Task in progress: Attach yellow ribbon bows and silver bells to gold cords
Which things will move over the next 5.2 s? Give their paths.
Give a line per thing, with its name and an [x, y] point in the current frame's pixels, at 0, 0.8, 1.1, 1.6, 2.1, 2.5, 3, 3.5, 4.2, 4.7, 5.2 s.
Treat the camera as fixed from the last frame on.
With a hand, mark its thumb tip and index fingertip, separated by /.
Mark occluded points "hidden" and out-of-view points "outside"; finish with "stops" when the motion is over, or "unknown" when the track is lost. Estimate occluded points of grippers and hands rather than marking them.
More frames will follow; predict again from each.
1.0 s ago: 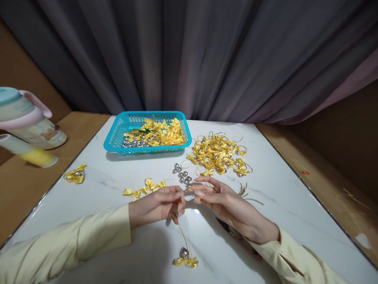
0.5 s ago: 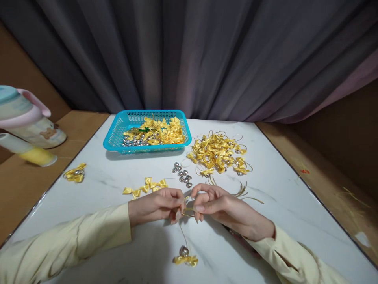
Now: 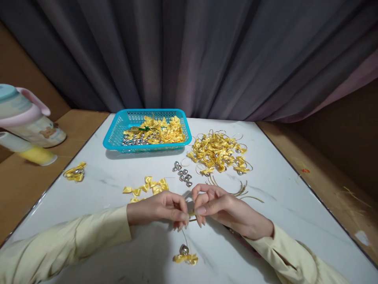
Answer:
gold cord loop: [191, 215] [193, 220] [192, 220] [193, 221] [192, 225] [193, 224] [193, 220] [193, 220] [193, 220] [192, 221] [192, 224]
left hand: [189, 219]/[182, 222] [191, 222]/[187, 225] [190, 223]/[187, 228] [189, 224]/[187, 229] [191, 227]/[186, 231] [191, 224]/[187, 231] [192, 221]/[187, 231] [193, 220]/[186, 229] [193, 220]/[188, 229] [193, 221]/[187, 230] [193, 227]/[186, 229]
right hand: [200, 214]/[197, 202] [199, 221]/[197, 207] [198, 220]/[195, 207] [197, 234]/[192, 224] [191, 226]/[195, 237] [193, 224]/[194, 235] [195, 220]/[194, 231] [201, 221]/[193, 229] [199, 223]/[192, 231] [196, 222]/[191, 231] [195, 221]/[195, 232]

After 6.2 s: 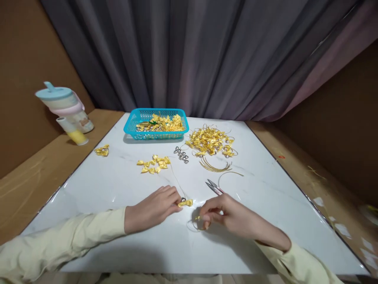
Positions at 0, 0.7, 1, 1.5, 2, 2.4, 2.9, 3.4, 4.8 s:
yellow ribbon bow with silver bell: [185, 203] [189, 188] [190, 188] [191, 187] [192, 189] [191, 190] [191, 189] [192, 187] [189, 187]
gold cord loop: [198, 221] [195, 197] [190, 195] stops
left hand: [182, 207]/[178, 210] [189, 187]/[183, 186] [192, 186]/[185, 186] [190, 186]/[190, 196] [190, 188]/[189, 196] [191, 193]/[191, 197] [191, 192]/[195, 195] [191, 180]/[189, 195] [191, 187]/[189, 193]
right hand: [202, 214]/[200, 226] [200, 193]/[199, 198] [195, 188]/[195, 195] stops

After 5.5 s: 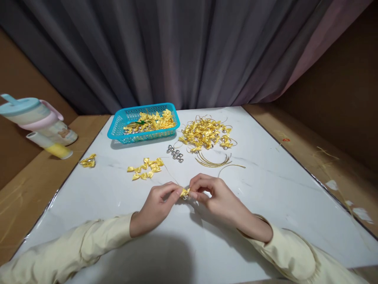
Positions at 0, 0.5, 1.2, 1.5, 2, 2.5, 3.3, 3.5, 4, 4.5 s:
yellow ribbon bow with silver bell: [185, 193] [185, 192] [187, 198] [186, 200] [184, 195] [184, 193] [172, 151] [171, 143] [180, 157] [165, 139]
gold cord loop: [188, 199] [188, 198] [188, 206] [188, 206] [184, 199] hidden hidden hidden [181, 164] [180, 162]
left hand: [181, 189]/[183, 198] [185, 193]/[185, 198] [185, 195]/[186, 203] [185, 196]/[186, 204] [183, 191]/[183, 199] [182, 192]/[183, 199] [170, 150]/[171, 157] [170, 142]/[171, 149] [178, 155]/[179, 163] [164, 137]/[167, 142]
right hand: [192, 194]/[191, 201] [190, 192]/[191, 200] [192, 208]/[179, 194] [188, 187]/[187, 195] [194, 151]/[202, 156] [191, 139]/[185, 134] [209, 174]/[197, 168] [187, 207]/[185, 218] [197, 171]/[191, 175] [173, 206]/[168, 213]

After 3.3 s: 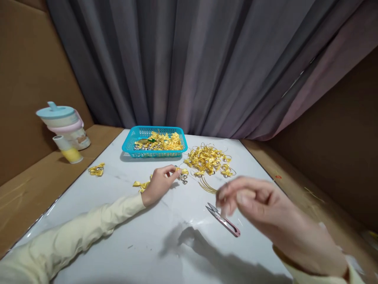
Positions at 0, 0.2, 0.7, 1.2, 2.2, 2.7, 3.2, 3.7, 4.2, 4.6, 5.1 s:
yellow ribbon bow with silver bell: [182, 172] [184, 164] [193, 179] [181, 161] [192, 174] [192, 174] [192, 174] [193, 175] [194, 175] [196, 176] [197, 180]
left hand: [181, 170]/[180, 177] [183, 164]/[182, 170] [192, 177]/[192, 184] [181, 159]/[181, 163] [191, 170]/[193, 178] [191, 171]/[193, 179] [191, 172]/[192, 179] [191, 172]/[193, 179] [192, 172]/[192, 181] [192, 174]/[193, 183] [195, 178]/[196, 187]
right hand: [233, 197]/[221, 191] [207, 223]/[204, 235] [209, 194]/[203, 197] [186, 224]/[180, 232] [206, 186]/[200, 191] [207, 186]/[201, 193] [205, 186]/[203, 196] [205, 185]/[202, 196] [208, 184]/[201, 190] [213, 183]/[205, 189] [217, 184]/[207, 189]

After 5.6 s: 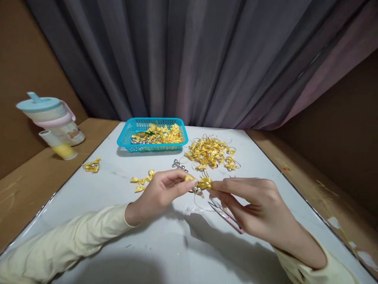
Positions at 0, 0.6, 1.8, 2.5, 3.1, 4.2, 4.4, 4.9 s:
yellow ribbon bow with silver bell: [198, 182] [197, 182] [197, 182] [202, 193] [201, 194] [198, 179] [197, 177] [197, 175]
gold cord loop: [196, 190] [195, 190] [195, 191] [200, 201] [200, 202] hidden hidden hidden
left hand: [195, 181]/[195, 189] [194, 181]/[194, 190] [193, 180]/[194, 190] [197, 193]/[197, 197] [197, 194]/[198, 198] [195, 181]/[196, 186] [194, 179]/[195, 183] [193, 178]/[196, 180]
right hand: [222, 190]/[211, 198] [220, 189]/[207, 194] [217, 189]/[205, 195] [226, 204]/[229, 226] [219, 200]/[209, 211] [205, 182]/[207, 193] [210, 180]/[205, 187] [209, 184]/[204, 194]

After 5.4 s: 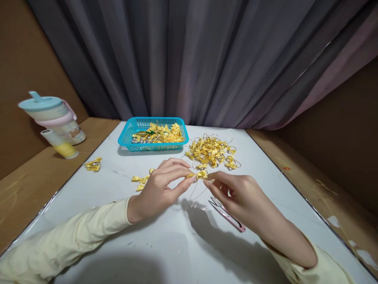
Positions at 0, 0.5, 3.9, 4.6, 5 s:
yellow ribbon bow with silver bell: [197, 175] [196, 185] [202, 208] [200, 197] [197, 198]
left hand: [193, 179]/[198, 178] [196, 188]/[199, 191] [203, 208]/[199, 215] [199, 196]/[198, 201] [198, 199]/[198, 204]
right hand: [210, 182]/[210, 188] [203, 186]/[195, 175] [225, 157]/[223, 150] [209, 174]/[208, 180] [200, 199]/[201, 202]

